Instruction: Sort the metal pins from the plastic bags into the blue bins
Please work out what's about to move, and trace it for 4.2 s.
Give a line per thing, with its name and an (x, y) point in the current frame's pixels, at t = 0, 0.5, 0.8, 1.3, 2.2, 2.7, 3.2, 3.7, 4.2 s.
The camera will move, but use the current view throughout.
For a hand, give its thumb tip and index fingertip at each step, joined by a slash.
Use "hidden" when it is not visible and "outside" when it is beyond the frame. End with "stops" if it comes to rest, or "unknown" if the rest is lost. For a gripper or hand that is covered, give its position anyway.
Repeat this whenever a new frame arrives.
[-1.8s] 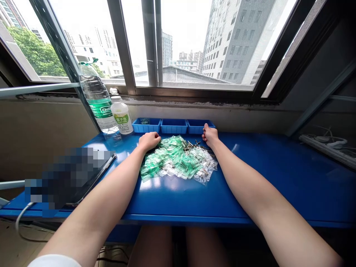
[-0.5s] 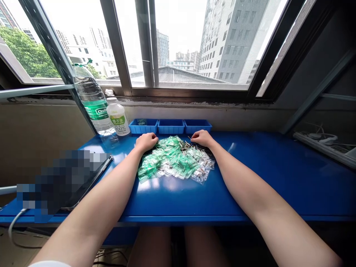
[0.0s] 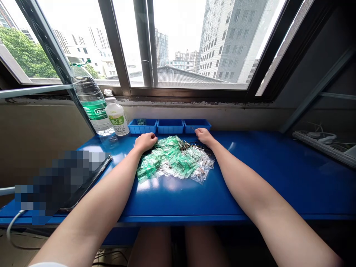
thin metal pin: (193, 129) (203, 124) hidden hidden hidden hidden hidden hidden hidden
thin metal pin: hidden hidden hidden hidden (193, 135) (189, 134) (206, 123) hidden hidden
right hand: (194, 130)/(196, 134) (207, 124)/(205, 128) (204, 123)/(203, 128) (192, 142)/(191, 141) (192, 131)/(194, 132) (193, 134)/(192, 135) (206, 121)/(206, 128) (195, 139)/(197, 141) (203, 145)/(202, 144)

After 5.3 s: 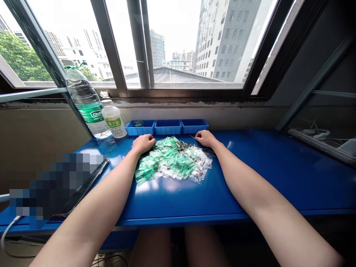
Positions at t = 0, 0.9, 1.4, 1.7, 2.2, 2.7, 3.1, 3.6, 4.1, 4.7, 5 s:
thin metal pin: (192, 136) (204, 123) hidden hidden hidden hidden hidden hidden hidden hidden hidden
thin metal pin: hidden hidden hidden hidden (193, 142) (191, 139) (192, 139) (203, 123) hidden hidden hidden
right hand: (196, 139)/(195, 140) (205, 123)/(204, 129) (194, 135)/(197, 136) (194, 146)/(195, 145) (192, 141)/(194, 142) (193, 139)/(193, 139) (194, 141)/(195, 141) (203, 123)/(205, 130) (196, 128)/(198, 132) (194, 144)/(194, 144) (192, 142)/(193, 143)

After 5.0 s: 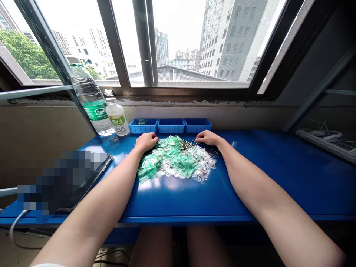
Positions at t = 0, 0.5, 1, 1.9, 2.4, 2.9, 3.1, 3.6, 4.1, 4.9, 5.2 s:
thin metal pin: (193, 141) (195, 142) (207, 122) hidden hidden hidden hidden hidden hidden hidden hidden
thin metal pin: hidden hidden hidden hidden hidden hidden hidden (194, 133) (205, 123) hidden hidden
right hand: (195, 141)/(196, 142) (197, 142)/(197, 142) (205, 124)/(208, 129) (194, 141)/(194, 141) (192, 141)/(195, 143) (195, 140)/(193, 139) (195, 133)/(192, 129) (197, 132)/(196, 133) (208, 123)/(207, 127) (198, 144)/(194, 141) (196, 142)/(196, 141)

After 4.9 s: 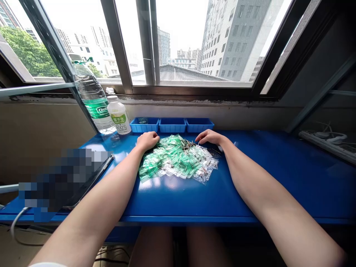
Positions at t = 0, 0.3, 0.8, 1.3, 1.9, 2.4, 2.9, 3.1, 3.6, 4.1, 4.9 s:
thin metal pin: hidden (195, 143) (207, 124) (206, 124) (205, 123) hidden hidden hidden hidden hidden hidden
thin metal pin: hidden hidden hidden hidden hidden hidden hidden (193, 137) (197, 132) (208, 122) hidden
right hand: (200, 143)/(196, 141) (197, 142)/(198, 141) (209, 123)/(210, 126) (206, 125)/(208, 128) (205, 124)/(207, 129) (198, 138)/(196, 134) (196, 144)/(196, 143) (195, 139)/(198, 140) (199, 128)/(202, 134) (209, 125)/(208, 126) (197, 133)/(196, 131)

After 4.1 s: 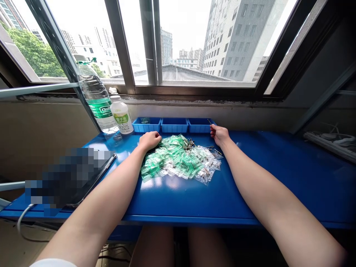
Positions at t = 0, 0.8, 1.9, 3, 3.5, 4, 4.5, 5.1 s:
thin metal pin: hidden hidden hidden hidden hidden (193, 139) (201, 137) (207, 125)
right hand: (211, 125)/(210, 126) (199, 133)/(199, 132) (191, 140)/(190, 141) (194, 137)/(193, 140) (194, 139)/(193, 140) (197, 141)/(196, 142) (198, 130)/(200, 134) (211, 120)/(211, 127)

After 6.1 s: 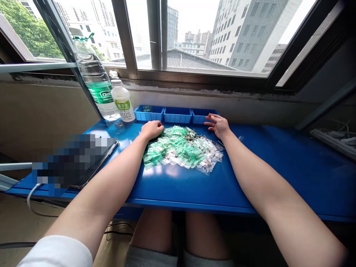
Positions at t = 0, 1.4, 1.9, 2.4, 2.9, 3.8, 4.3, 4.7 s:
thin metal pin: hidden hidden hidden (195, 126) (201, 121) (212, 116) hidden hidden
right hand: (210, 116)/(209, 115) (200, 125)/(197, 123) (197, 130)/(194, 130) (197, 128)/(198, 130) (203, 123)/(205, 121) (213, 118)/(216, 118) (195, 129)/(199, 127) (195, 132)/(197, 130)

